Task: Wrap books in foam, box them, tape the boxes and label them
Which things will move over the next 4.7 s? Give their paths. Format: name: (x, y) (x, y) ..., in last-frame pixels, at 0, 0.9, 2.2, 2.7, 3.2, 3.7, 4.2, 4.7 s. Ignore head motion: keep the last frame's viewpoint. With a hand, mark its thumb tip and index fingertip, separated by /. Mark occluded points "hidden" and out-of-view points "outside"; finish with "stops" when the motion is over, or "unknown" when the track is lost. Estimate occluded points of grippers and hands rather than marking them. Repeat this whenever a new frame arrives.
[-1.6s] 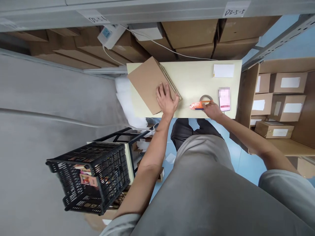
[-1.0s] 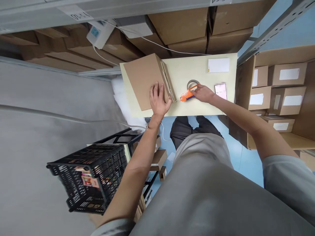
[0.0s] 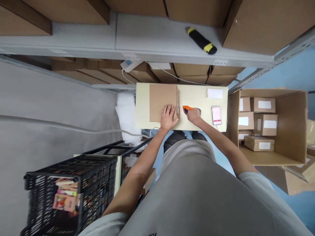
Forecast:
taped brown cardboard box: (164, 102) (152, 106) (162, 101) (160, 101) (160, 101) (164, 104) (175, 106) (176, 105)
orange and blue tape dispenser: (190, 111) (155, 27) hidden hidden (157, 31) stops
left hand: (177, 117)/(176, 107) (146, 65)/(152, 59) (174, 113)/(175, 111) (174, 112)/(175, 110) (177, 96)/(175, 91) (165, 83)/(162, 82) (164, 104)/(161, 107) (161, 101)/(162, 102)
right hand: (186, 115)/(187, 115) (156, 29)/(162, 27) (175, 118)/(175, 116) (177, 112)/(174, 111) unknown

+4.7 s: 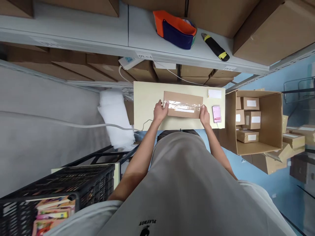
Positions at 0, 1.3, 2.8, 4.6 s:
taped brown cardboard box: (183, 105) (184, 96) stops
left hand: (168, 101)/(167, 102) (204, 100)/(205, 97) (207, 95)/(206, 94) (225, 90)/(221, 94)
right hand: (203, 105)/(200, 106) (221, 101)/(220, 100) (217, 96)/(217, 96) (233, 97)/(230, 100)

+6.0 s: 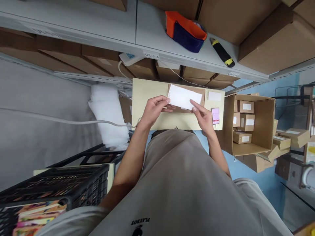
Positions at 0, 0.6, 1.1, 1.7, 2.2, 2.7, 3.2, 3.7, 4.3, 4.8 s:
white shipping label: (185, 98) (191, 108) (196, 106) (194, 113) (171, 117) (126, 118) (103, 125) (145, 98) (196, 104) (197, 109)
left hand: (174, 99)/(171, 104) (198, 112)/(196, 103) (198, 109)/(197, 105) (197, 114)/(196, 109) (171, 113)/(171, 115) (116, 125)/(114, 126) (97, 126)/(99, 130) (147, 109)/(149, 110) (194, 118)/(194, 118) (192, 121)/(191, 115)
right hand: (192, 108)/(188, 101) (193, 109)/(188, 106) (197, 111)/(194, 110) (197, 113)/(192, 114) (174, 117)/(175, 119) (152, 102)/(159, 105) unknown

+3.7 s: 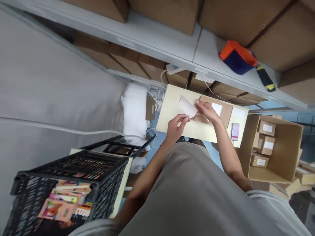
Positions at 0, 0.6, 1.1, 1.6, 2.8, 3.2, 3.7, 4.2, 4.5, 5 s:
white shipping label: (188, 107) (227, 119) (225, 123) (222, 126) (214, 112) stops
left hand: (189, 117)/(188, 118) (225, 132)/(224, 132) (218, 133)/(219, 128) (217, 125)/(214, 124) (208, 109)/(208, 110) (208, 109)/(208, 110) (208, 109)/(208, 110) (208, 109)/(208, 110) (209, 112)/(209, 111) (210, 114)/(209, 111)
right hand: (195, 99)/(195, 107) (232, 121)/(229, 120) (230, 124)/(228, 125) (230, 130)/(226, 131) (218, 111)/(217, 114) (218, 112)/(218, 115) (218, 111)/(218, 115) (217, 113)/(217, 115) (214, 118)/(217, 115) (213, 114)/(217, 114)

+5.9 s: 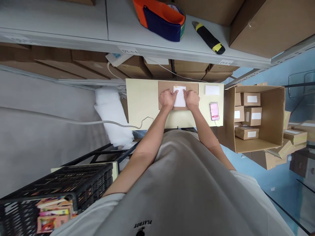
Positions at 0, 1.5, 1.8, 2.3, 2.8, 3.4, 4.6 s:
left hand: (177, 91)/(174, 96) (171, 97)/(173, 98) (171, 98)/(173, 98) (180, 99)/(182, 89) (178, 105)/(175, 90) (179, 99)/(179, 90) (169, 115)/(150, 105)
right hand: (183, 89)/(185, 96) (187, 98)/(185, 98) (187, 99)/(185, 99) (183, 98)/(182, 90) (180, 103)/(182, 90) (181, 97)/(180, 88) (191, 112)/(199, 105)

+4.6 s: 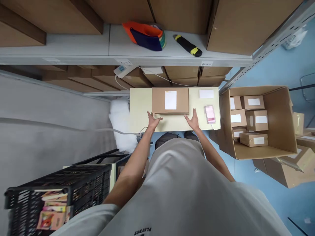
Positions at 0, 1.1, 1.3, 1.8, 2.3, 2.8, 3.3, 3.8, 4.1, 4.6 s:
taped brown cardboard box: (170, 101) (196, 125) (233, 128) (252, 138) (240, 131) (238, 117) (238, 117) (238, 117) hidden hidden
white shipping label: (171, 100) hidden hidden (251, 132) (240, 131) (237, 117) (237, 117) (237, 117) hidden hidden
left hand: (163, 118)/(147, 110) (178, 121)/(178, 116) (223, 128)/(220, 118) (250, 138)/(244, 139) (245, 145)/(240, 142) (234, 139)/(232, 138) (208, 133)/(207, 131) (159, 136)/(161, 133) (102, 158)/(109, 153) (43, 230)/(57, 224)
right hand: (184, 114)/(194, 108) (213, 138)/(219, 129) (259, 143)/(261, 136) (271, 141)/(270, 145) (255, 142)/(252, 140) (238, 122)/(235, 116) (213, 113)/(210, 108) (200, 111)/(201, 106) (144, 123)/(142, 115) (71, 164)/(66, 160)

